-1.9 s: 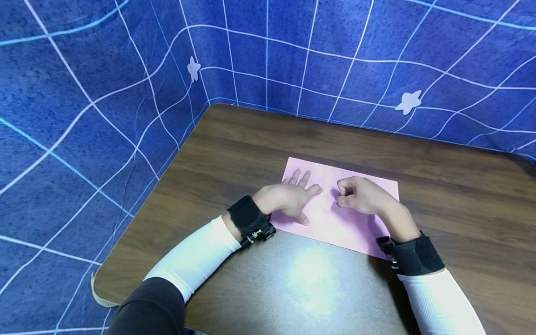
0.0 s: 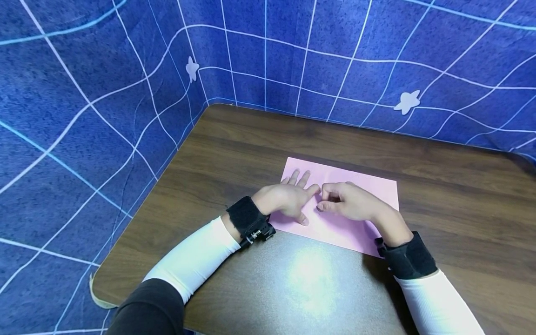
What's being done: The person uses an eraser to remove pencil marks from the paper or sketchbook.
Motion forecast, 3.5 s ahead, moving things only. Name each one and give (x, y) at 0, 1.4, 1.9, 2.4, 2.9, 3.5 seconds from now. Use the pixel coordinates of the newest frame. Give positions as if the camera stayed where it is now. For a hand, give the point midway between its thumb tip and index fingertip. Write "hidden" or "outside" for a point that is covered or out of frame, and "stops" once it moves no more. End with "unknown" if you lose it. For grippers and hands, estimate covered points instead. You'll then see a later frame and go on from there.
small eraser: (322, 202) (330, 202) (334, 197) (335, 188) (340, 179) (346, 185)
right hand: (318, 206) (328, 206) (334, 198) (331, 187) (338, 178) (347, 186)

